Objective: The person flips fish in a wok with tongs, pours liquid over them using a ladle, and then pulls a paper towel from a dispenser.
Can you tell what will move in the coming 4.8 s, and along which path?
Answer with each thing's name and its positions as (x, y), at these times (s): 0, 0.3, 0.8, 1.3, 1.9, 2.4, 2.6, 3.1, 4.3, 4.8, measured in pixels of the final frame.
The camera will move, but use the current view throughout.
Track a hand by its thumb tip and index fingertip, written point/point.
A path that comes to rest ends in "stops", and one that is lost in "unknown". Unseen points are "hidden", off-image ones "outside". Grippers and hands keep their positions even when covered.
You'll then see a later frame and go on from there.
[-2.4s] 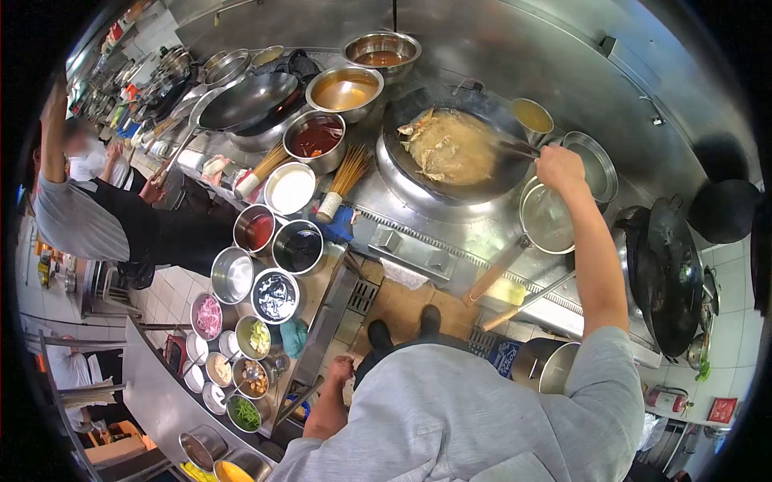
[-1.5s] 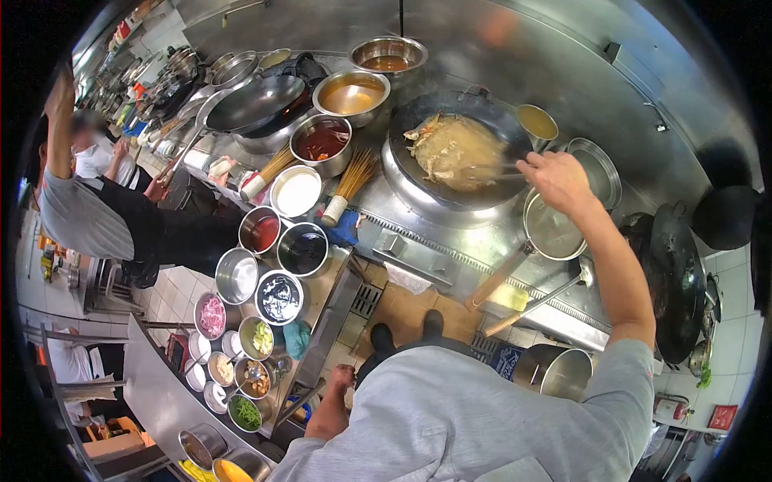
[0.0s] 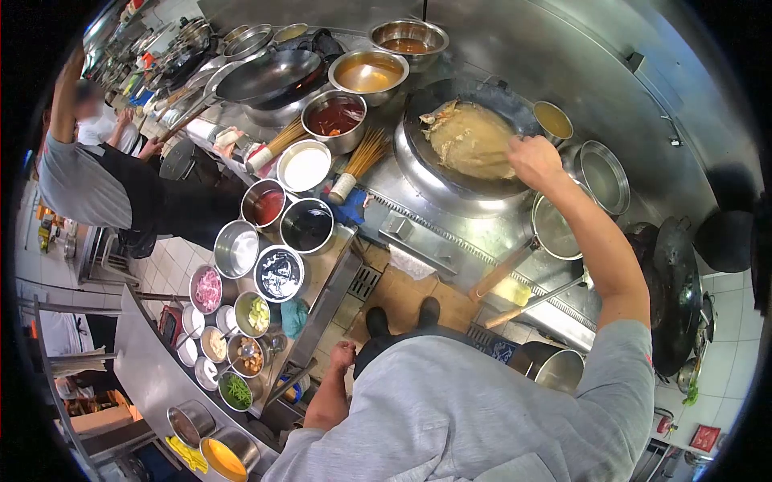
metal tongs: (497, 157) (515, 174) (517, 175) (530, 143) (529, 148) (516, 140) (531, 146) (513, 142) (510, 126) (507, 131)
right hand: (521, 161)/(521, 159) (544, 179)/(542, 173) (545, 184)/(543, 178) (554, 147)/(551, 141) (548, 154)/(545, 150) (541, 146)/(538, 144) (557, 152)/(553, 147) (537, 150)/(534, 147) (535, 133)/(533, 130) (541, 146)/(540, 138)

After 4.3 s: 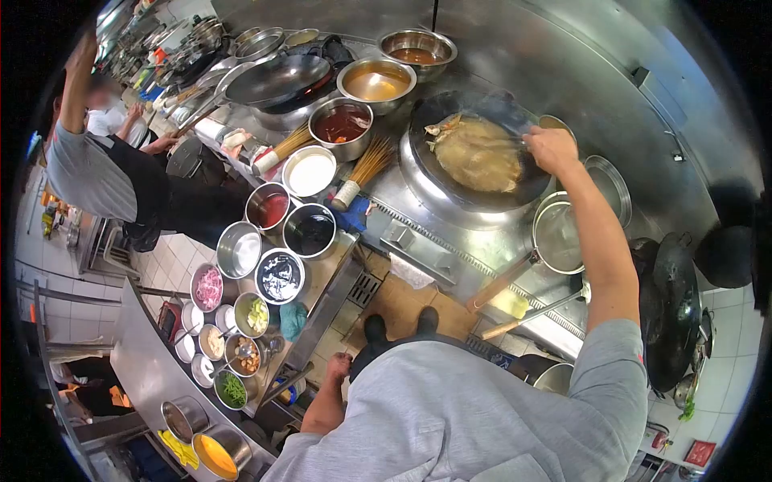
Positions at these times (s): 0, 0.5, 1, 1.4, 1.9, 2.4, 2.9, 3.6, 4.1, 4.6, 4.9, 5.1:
metal tongs: (513, 140) (510, 144) (518, 142) (542, 156) (537, 193) (536, 169) (482, 166) (463, 162) (482, 163) (481, 180) (489, 176) (499, 181)
right hand: (537, 147)/(535, 144) (542, 160)/(542, 153) (544, 158)/(543, 150) (560, 175)/(563, 173) (555, 201)/(557, 210) (559, 184)/(564, 194) (502, 170)/(506, 182) (465, 175)/(469, 172) (500, 179)/(500, 191) (494, 194)/(490, 201) (504, 186)/(499, 193) (517, 192)/(513, 198)

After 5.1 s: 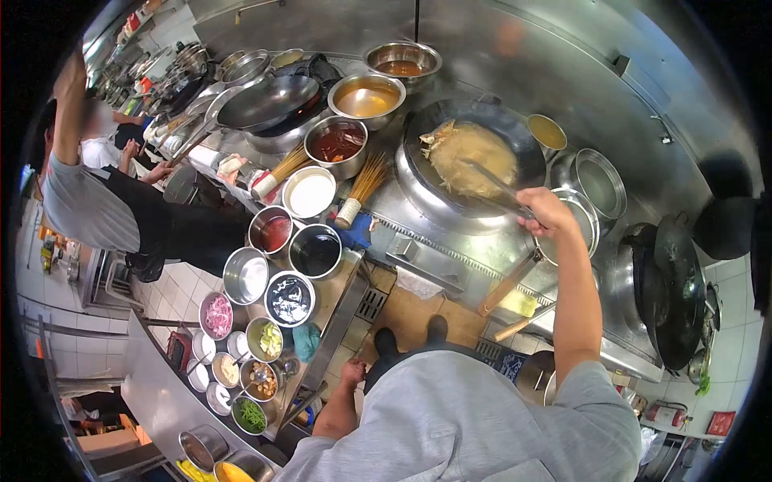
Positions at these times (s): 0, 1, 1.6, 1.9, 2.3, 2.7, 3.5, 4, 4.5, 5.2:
metal tongs: (499, 186) (516, 159) (509, 160) (498, 172) (491, 141) (472, 136) (534, 148) (540, 131) (545, 189) (536, 207)
whole fried fish: (463, 135) (463, 135) (463, 135) (463, 135) (463, 135) (463, 135) (487, 140) (474, 135) stops
right hand: (518, 195)/(514, 201) (534, 178)/(535, 181) (531, 173)/(531, 174) (527, 185)/(527, 185) (515, 161)/(516, 163) (490, 154)/(489, 159) (553, 156)/(552, 157) (561, 148)/(558, 145) (562, 200)/(562, 202) (553, 207)/(554, 217)

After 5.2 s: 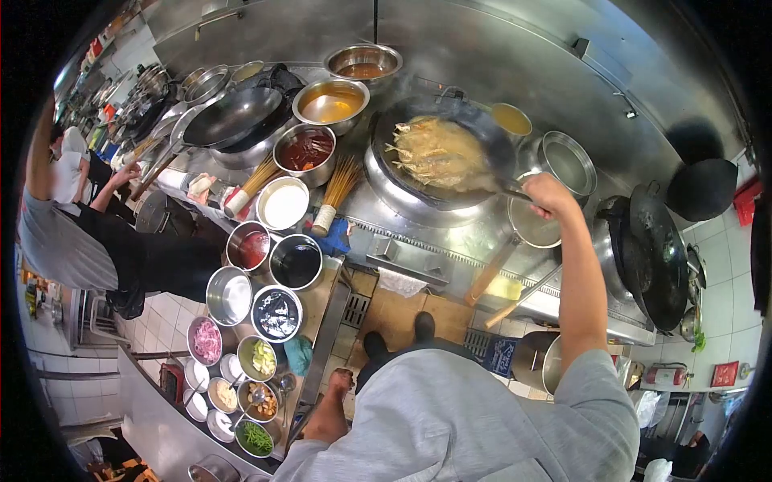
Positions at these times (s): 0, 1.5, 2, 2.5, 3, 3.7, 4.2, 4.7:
metal tongs: (511, 192) (505, 170) (527, 169) (512, 176) (507, 168) (500, 138) (493, 146) (476, 141)
left hand: (356, 377)/(354, 379) (359, 372)/(357, 376) (360, 361)/(360, 366) (363, 361)/(363, 368) (361, 375)/(358, 375) (368, 386)/(371, 387) (368, 373)/(369, 374) (364, 373)/(366, 376)
right hand: (528, 189)/(531, 199) (538, 187)/(532, 175) (545, 194)/(546, 188) (527, 184)/(532, 191) (519, 182)/(522, 180) (520, 144)/(519, 143) (525, 154)/(519, 146) (500, 147)/(495, 141)

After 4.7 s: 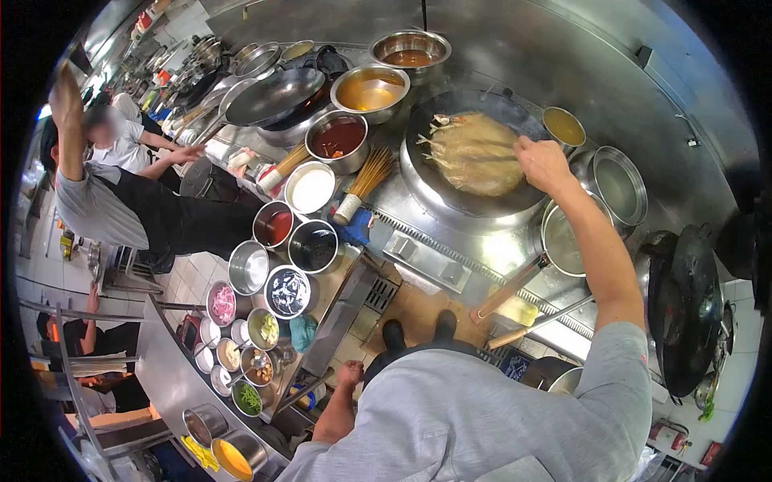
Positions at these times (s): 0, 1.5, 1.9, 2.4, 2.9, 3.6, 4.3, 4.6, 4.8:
metal tongs: (504, 149) (525, 142) (546, 164) (536, 174) (538, 165) (539, 175) (556, 200) (478, 215) (405, 229)
whole fried fish: (472, 125) (487, 139) (481, 134) stops
left hand: (361, 362)/(363, 366) (356, 364)/(358, 366) (354, 353)/(356, 357) (356, 368)/(356, 373) (362, 360)/(363, 366) (360, 363)/(360, 364) (356, 358)/(357, 362) (353, 359)/(353, 357) (369, 323)/(372, 321)
right hand: (531, 159)/(526, 153) (552, 152)/(554, 149) (570, 179)/(575, 180) (557, 190)/(558, 190) (556, 180)/(556, 178) (557, 191)/(559, 186) (564, 241)/(570, 231) (483, 275)/(488, 258) (410, 275)/(415, 260)

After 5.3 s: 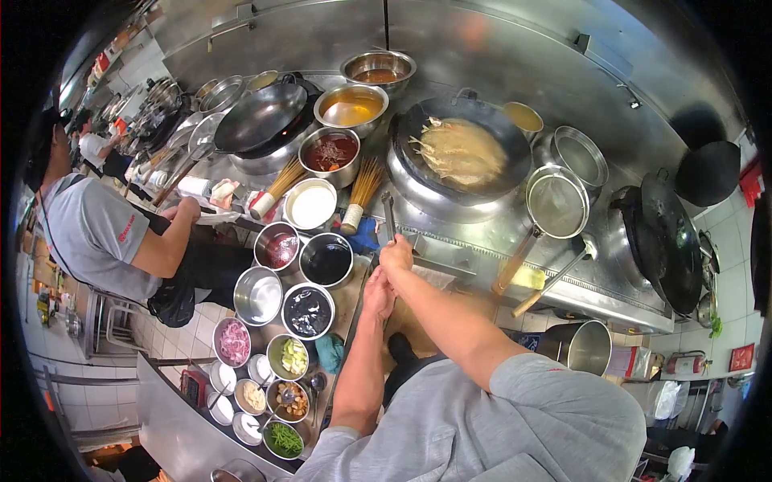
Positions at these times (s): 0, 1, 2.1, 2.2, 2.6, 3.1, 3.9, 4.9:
long metal ladle with wooden handle: (557, 278) (557, 278) (557, 278) (557, 278) (557, 278) (557, 278) (557, 279) (547, 208)
left hand: (387, 267)/(393, 262) (366, 256)/(372, 257) (469, 292)/(472, 292) (469, 292)/(470, 291) (465, 294)/(466, 292) (460, 293)/(464, 293) (470, 295)/(471, 293) (413, 390)/(416, 393)
right hand: (393, 242)/(399, 235) (383, 243)/(396, 228) (566, 365)/(566, 369) (566, 363)/(567, 368) (568, 362)/(569, 367) (570, 370)/(571, 375) (539, 291)/(534, 293) (577, 266)/(576, 241)

